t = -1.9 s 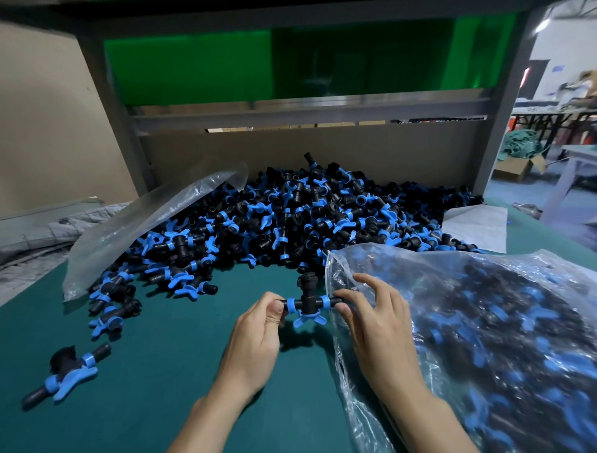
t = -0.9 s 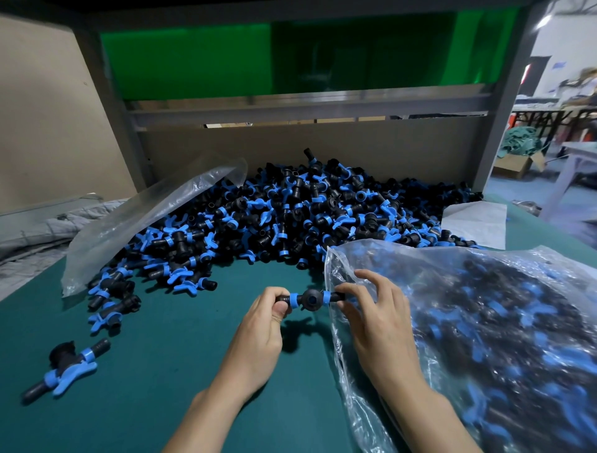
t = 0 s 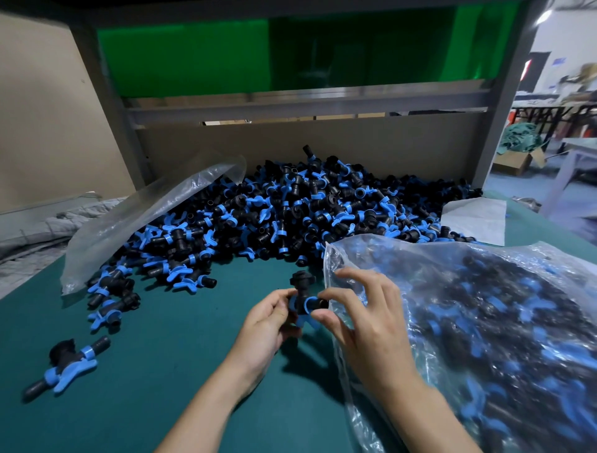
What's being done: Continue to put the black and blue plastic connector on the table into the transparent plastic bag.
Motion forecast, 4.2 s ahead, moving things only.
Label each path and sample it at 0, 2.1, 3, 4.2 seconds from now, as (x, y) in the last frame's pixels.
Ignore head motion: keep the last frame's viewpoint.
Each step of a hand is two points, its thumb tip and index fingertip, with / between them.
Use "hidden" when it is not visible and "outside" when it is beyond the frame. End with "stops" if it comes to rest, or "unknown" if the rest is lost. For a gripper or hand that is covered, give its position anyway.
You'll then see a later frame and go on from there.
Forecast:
transparent plastic bag of connectors: (476, 338) (476, 326) (471, 332) (471, 332)
black and blue plastic connector: (192, 283) (192, 283) (309, 294) (315, 295)
left hand: (285, 299)/(303, 296) (286, 302)/(289, 297) (276, 290)/(295, 291) (284, 290)/(295, 287)
right hand: (318, 302)/(326, 291) (369, 288)/(364, 268) (350, 295)/(350, 270) (347, 299)/(343, 282)

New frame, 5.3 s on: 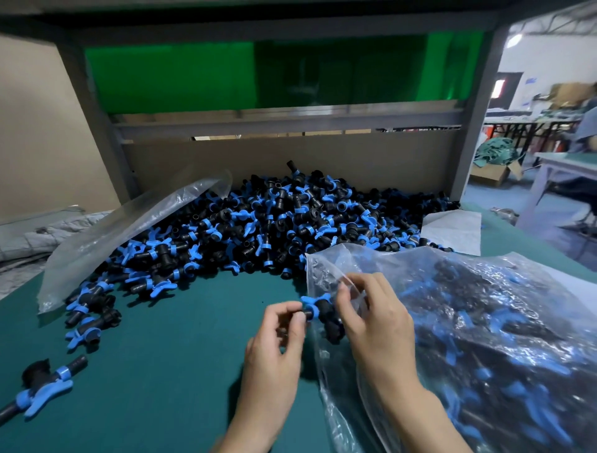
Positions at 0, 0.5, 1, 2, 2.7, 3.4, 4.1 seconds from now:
transparent plastic bag of connectors: (462, 344) (459, 335) (442, 330) (447, 333) (449, 343) stops
black and blue plastic connector: hidden hidden hidden (327, 307) (289, 293) (289, 315) (289, 310)
right hand: (341, 286)/(343, 289) (346, 278)/(345, 275) (346, 298)/(350, 297) (375, 288)/(375, 293) (333, 303)/(339, 269) (318, 318)/(317, 304) (319, 315)/(318, 314)

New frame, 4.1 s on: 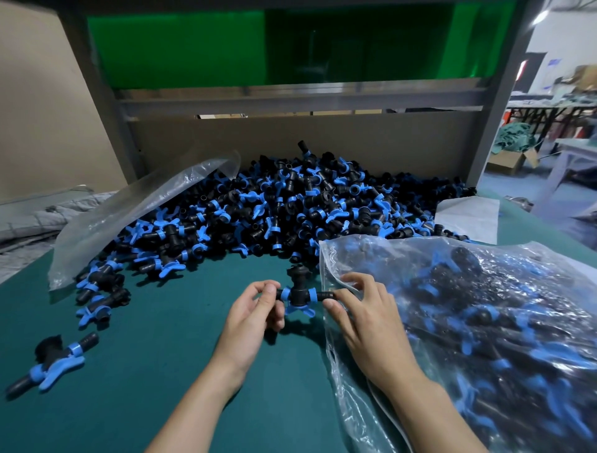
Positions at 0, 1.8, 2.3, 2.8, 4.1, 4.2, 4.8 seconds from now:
transparent plastic bag of connectors: (468, 336) (488, 347) (510, 361) (497, 353) (483, 338) (481, 339) (474, 344)
black and blue plastic connector: (299, 294) (336, 300) hidden hidden hidden hidden hidden
black and blue plastic connector: hidden hidden hidden hidden (297, 247) (288, 261) (293, 283)
left hand: (274, 288)/(283, 292) (309, 295)/(315, 301) unknown
right hand: (330, 300)/(329, 299) (356, 271)/(343, 251) (347, 244)/(332, 236) (369, 271)/(356, 262) (380, 283)/(370, 277) (378, 284)/(369, 277) (344, 290)/(341, 274)

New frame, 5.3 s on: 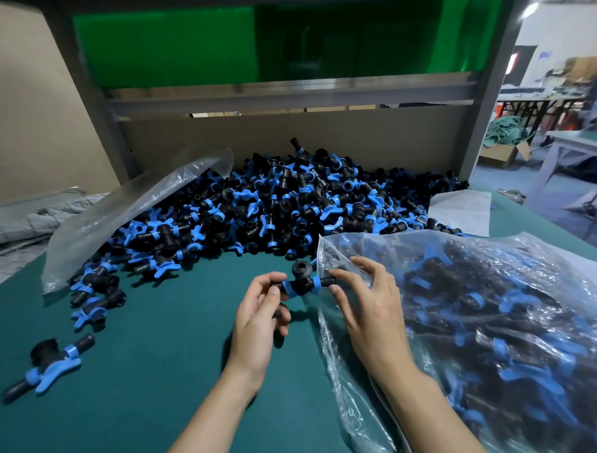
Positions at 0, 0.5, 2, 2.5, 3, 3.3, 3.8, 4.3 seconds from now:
transparent plastic bag of connectors: (466, 334) (466, 334) (521, 361) (475, 350) (454, 335) (452, 334) (467, 344) (467, 344)
black and blue plastic connector: hidden hidden hidden hidden hidden (171, 266) (277, 299) (288, 298)
right hand: (336, 288)/(336, 274) (337, 289)/(337, 274) (348, 239)/(336, 214) (355, 280)/(351, 258) (356, 287)/(355, 264) (356, 289)/(356, 267) (334, 293)/(332, 263) (318, 297)/(318, 288)

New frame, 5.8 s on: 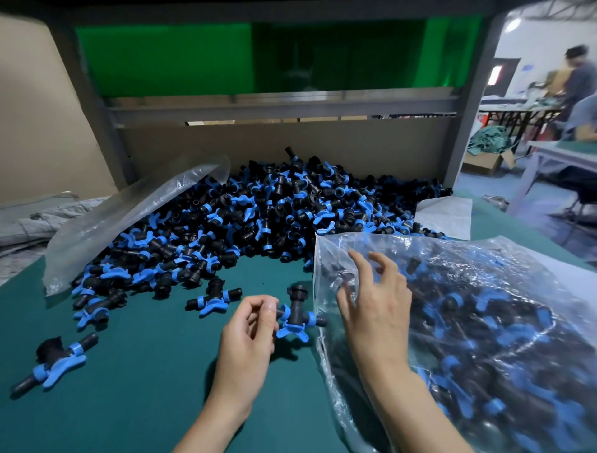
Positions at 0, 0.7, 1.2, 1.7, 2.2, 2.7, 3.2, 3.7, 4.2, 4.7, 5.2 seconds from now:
transparent plastic bag of connectors: (457, 336) (476, 349) (460, 339) (457, 337) (452, 335) (452, 335) (452, 335) (455, 337) (467, 340) (458, 332) (446, 325)
black and blue plastic connector: (214, 299) (214, 299) (214, 299) (236, 294) (294, 291) (295, 290) (292, 288) (298, 290) (349, 311) hidden hidden
left hand: (271, 304)/(281, 307) (380, 316)/(386, 303) (211, 307)/(208, 285) (215, 303)/(214, 295) (263, 301)/(271, 286) (270, 303)/(274, 289) (268, 302)/(271, 288) (266, 298)/(273, 290) (338, 316)/(347, 310) (319, 308)/(326, 308) (221, 272)/(211, 253)
right hand: (346, 288)/(356, 255) (347, 248)/(337, 228) (356, 285)/(351, 268) (354, 291)/(352, 274) (335, 296)/(334, 266) (325, 303)/(320, 284) (324, 301)/(321, 277) (347, 288)/(346, 260) (346, 260)/(340, 232) (347, 261)/(343, 237) (349, 281)/(347, 260)

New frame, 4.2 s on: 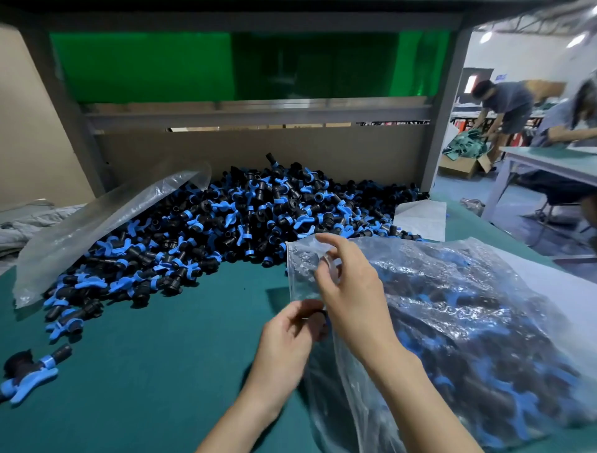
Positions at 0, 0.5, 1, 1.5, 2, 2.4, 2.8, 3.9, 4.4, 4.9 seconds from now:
transparent plastic bag of connectors: (434, 336) (427, 329) (418, 324) (418, 324) (418, 324) (418, 324) (418, 324) (431, 331) (421, 324) (416, 321)
black and blue plastic connector: hidden hidden hidden (239, 285) (266, 293) (270, 291) (270, 292) hidden hidden hidden
left hand: (316, 319)/(325, 312) (298, 312)/(305, 311) (202, 278)/(192, 260) (208, 285)/(221, 280) (237, 292)/(253, 288) (242, 287)/(258, 296) (243, 287)/(257, 304) unknown
right hand: (322, 263)/(316, 236) (324, 264)/(320, 241) (327, 284)/(326, 263) (318, 289)/(319, 265) (297, 294)/(294, 277) (300, 291)/(299, 282) (299, 288)/(297, 282) (311, 258)/(303, 221) (320, 272)/(317, 247) (332, 282)/(327, 258)

